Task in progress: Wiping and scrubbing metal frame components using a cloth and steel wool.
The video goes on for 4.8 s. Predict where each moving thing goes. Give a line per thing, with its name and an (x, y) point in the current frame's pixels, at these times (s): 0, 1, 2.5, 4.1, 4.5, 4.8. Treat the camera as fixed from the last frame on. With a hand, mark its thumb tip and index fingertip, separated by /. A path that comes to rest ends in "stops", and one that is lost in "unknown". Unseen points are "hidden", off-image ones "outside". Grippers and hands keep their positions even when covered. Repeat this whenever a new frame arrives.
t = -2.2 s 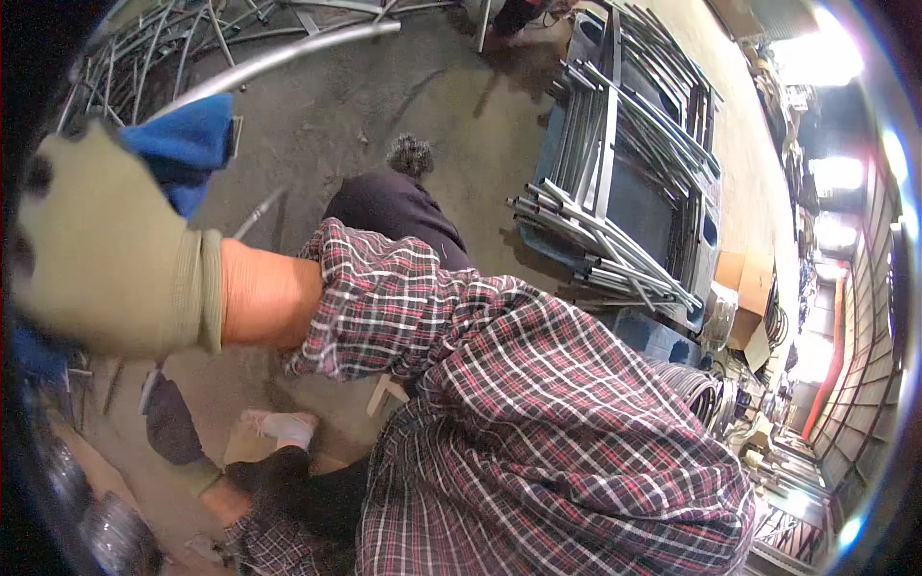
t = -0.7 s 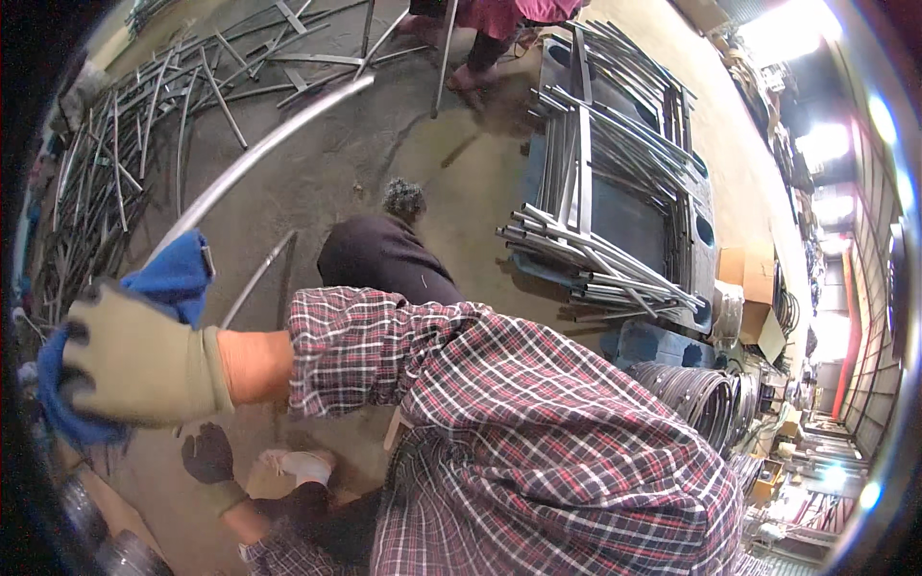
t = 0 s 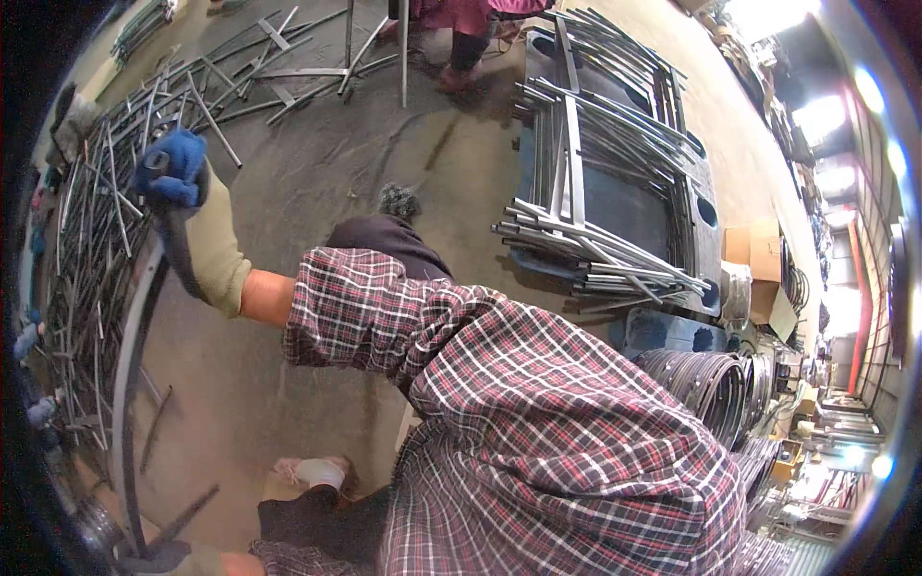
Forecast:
H-shaped metal frame: (127, 374) (164, 400) (175, 307) (173, 317) (180, 333) (178, 330)
blue cloth: (173, 170) (230, 275) (127, 237) (307, 158) (465, 321) (452, 314)
steel wool ball: (399, 202) (399, 202) (399, 202) (399, 202) (399, 202) (402, 179)
left hand: (154, 549)/(139, 568) (122, 525)/(117, 546) (172, 435)/(176, 424) (139, 465)/(145, 450) (158, 462)/(158, 451) (226, 389)/(215, 359)
right hand: (160, 183)/(160, 165) (216, 237)/(223, 244) (116, 228)/(99, 176) (311, 72)/(296, 55) (472, 329)/(473, 317) (401, 213)/(405, 182)

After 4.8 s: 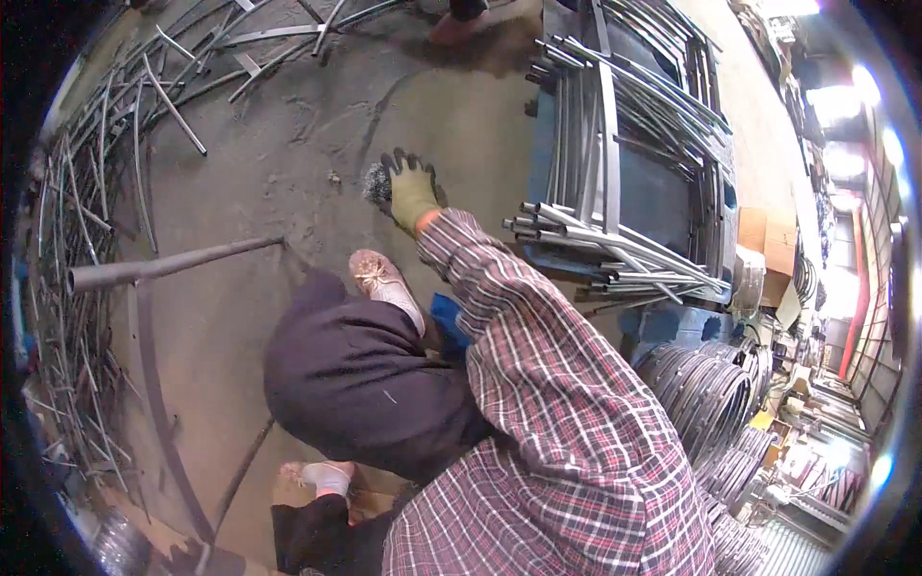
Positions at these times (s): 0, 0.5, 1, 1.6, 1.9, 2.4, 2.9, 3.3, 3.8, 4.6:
H-shaped metal frame: (154, 403) (161, 384) (159, 430) (152, 474) (167, 485) (146, 450) (154, 469) (170, 473) (155, 456) (159, 466)
steel wool ball: (379, 184) (350, 235) outside outside (176, 547) outside outside (176, 546) (141, 522) outside
left hand: (219, 457)/(200, 420) (181, 573)/(166, 551) (175, 542)/(148, 538) (172, 543)/(172, 538) (173, 538)/(175, 536) (178, 536)/(180, 533) (171, 535)/(172, 531) (175, 531)/(179, 528) (167, 519)/(170, 519) (165, 526)/(165, 520)
right hand: (385, 198)/(388, 161) (364, 216)/(367, 191) (198, 494)/(162, 506) (197, 447)/(179, 443) (176, 408)/(145, 392) (211, 477)/(175, 468) (216, 492)/(195, 491) (195, 407)/(172, 379) (166, 355)/(135, 328) (209, 482)/(193, 487)

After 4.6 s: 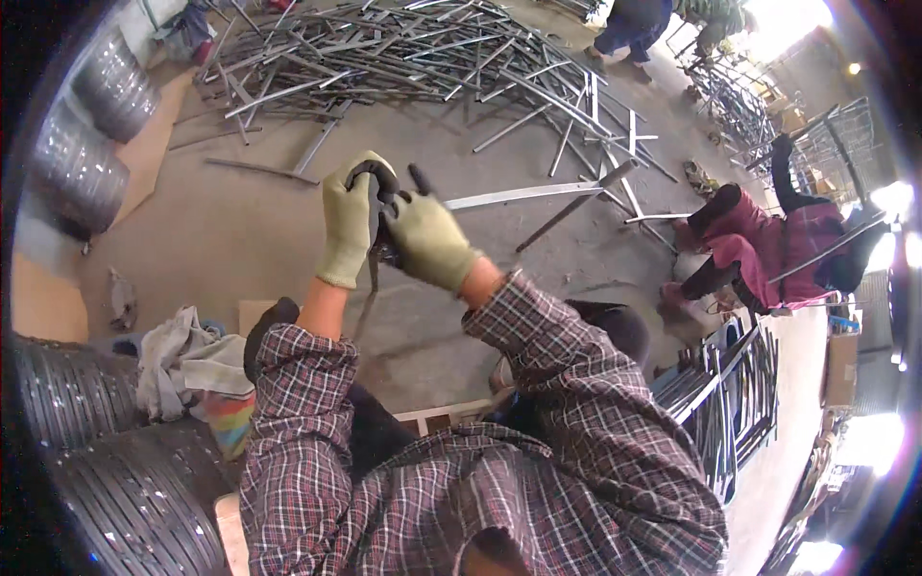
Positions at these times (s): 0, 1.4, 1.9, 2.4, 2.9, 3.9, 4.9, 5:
H-shaped metal frame: (497, 197) (506, 192) (508, 192) (508, 191) (483, 186) (502, 193) (521, 187) (522, 189)
steel wool ball: (388, 242) (536, 202) (422, 223) (419, 220) (506, 197) (510, 200) (457, 267) (459, 265)
left hand: (367, 169)/(387, 175) (366, 180)/(381, 187) (368, 166)/(386, 178) (378, 164)/(400, 173) (379, 158)/(399, 162) (391, 171)/(407, 178) (404, 163)/(425, 171) (407, 162)/(430, 169)
right hand: (393, 234)/(386, 214) (533, 207)/(536, 190) (421, 228)/(420, 206) (432, 225)/(427, 210) (496, 195)/(499, 169) (501, 205)/(504, 186) (469, 266)/(476, 247) (476, 263)/(481, 247)

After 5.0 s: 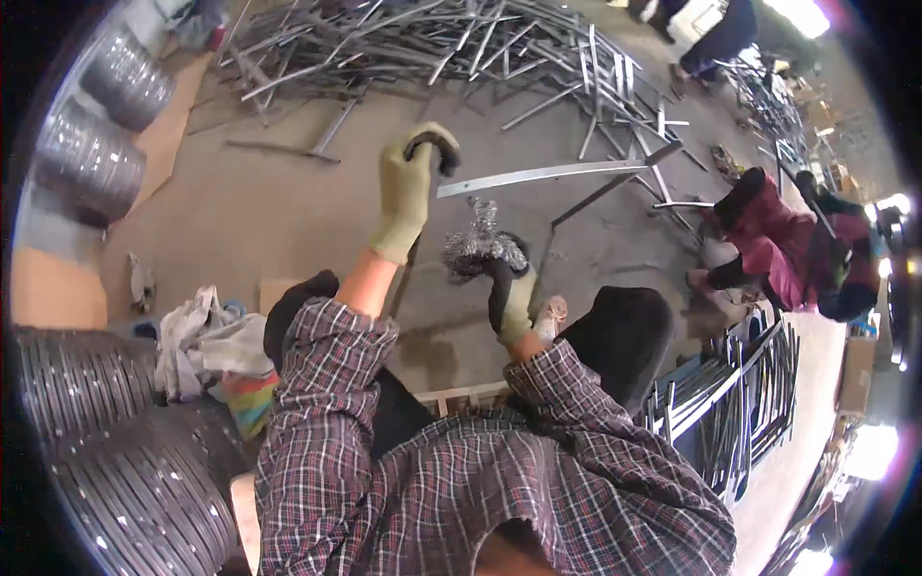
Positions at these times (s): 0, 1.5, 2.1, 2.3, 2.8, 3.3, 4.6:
H-shaped metal frame: (540, 173) (546, 166) (619, 271) (578, 316) (553, 329) (565, 345) (559, 353)
steel wool ball: (478, 249) (443, 230) (543, 256) (474, 292) (436, 344) (493, 374) (490, 410)
left hand: (423, 147)/(446, 154) (411, 150)/(429, 158) (466, 309)/(478, 314) (440, 346)/(442, 335) (433, 359)/(458, 348) (478, 362)/(506, 366) (463, 372)/(493, 382)
right hand: (496, 247)/(500, 231) (490, 202)/(479, 204) (542, 264)/(545, 227) (469, 307)/(477, 265) (440, 359)/(440, 323) (522, 369)/(520, 341) (531, 385)/(515, 362)

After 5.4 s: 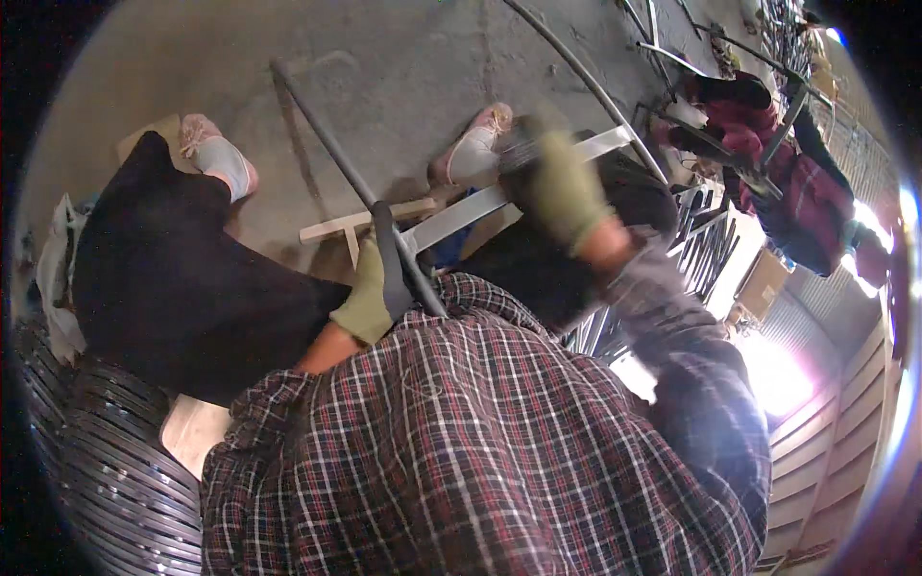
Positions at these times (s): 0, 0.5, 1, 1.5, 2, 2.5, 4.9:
H-shaped metal frame: (497, 196) (480, 201) (507, 179) (515, 173) (518, 169) (528, 147) outside
steel wool ball: (520, 158) (501, 163) (397, 244) (430, 218) (660, 75) (717, 162) (394, 31)
left hand: (384, 200)/(416, 224) (384, 203)/(422, 219) (360, 211)/(394, 227) (377, 201)/(406, 224) (389, 225)/(398, 215) (423, 225)/(444, 168) (333, 44)/(349, 33)
right hand: (523, 168)/(526, 154) (511, 176)/(511, 149) (407, 255)/(390, 216) (466, 224)/(447, 197) (673, 82)/(671, 74) (741, 178)/(731, 149) (369, 35)/(361, 8)

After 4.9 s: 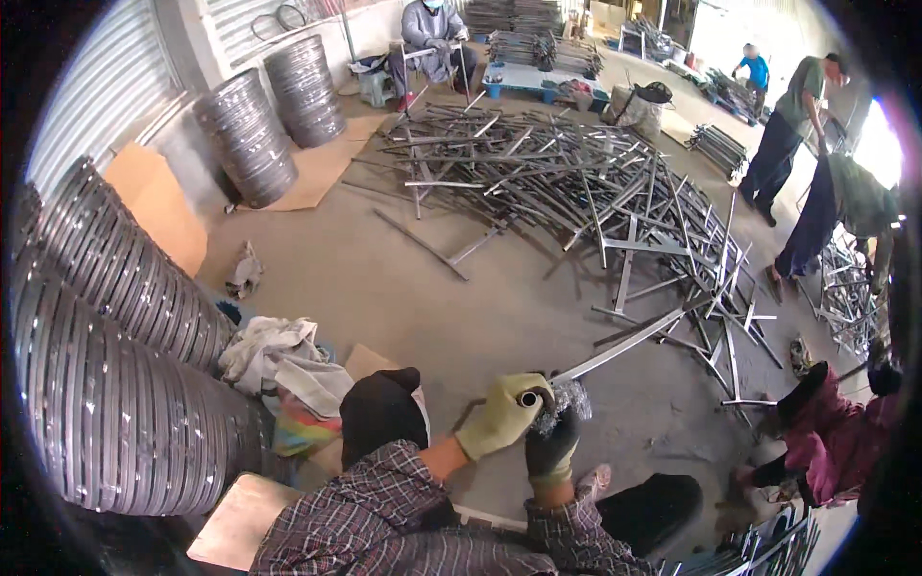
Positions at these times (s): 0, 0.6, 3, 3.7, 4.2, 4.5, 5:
H-shaped metal frame: (627, 343) (654, 338) (546, 336) (546, 349) (551, 349) (552, 334) (589, 335)
steel wool ball: (565, 403) (603, 368) (509, 367) (578, 312) (628, 339) (680, 433) (593, 561)
left hand: (537, 398)/(546, 396) (538, 396)/(548, 399) (459, 356)/(456, 358) (467, 356)/(462, 361) (482, 360)/(480, 361) (462, 355)/(467, 355) (501, 352)/(498, 347)
right hand: (554, 401)/(555, 386) (603, 373)/(618, 349) (525, 333)/(521, 316) (566, 305)/(552, 299) (621, 337)/(626, 329) (676, 439)/(675, 437) (594, 566)/(603, 553)

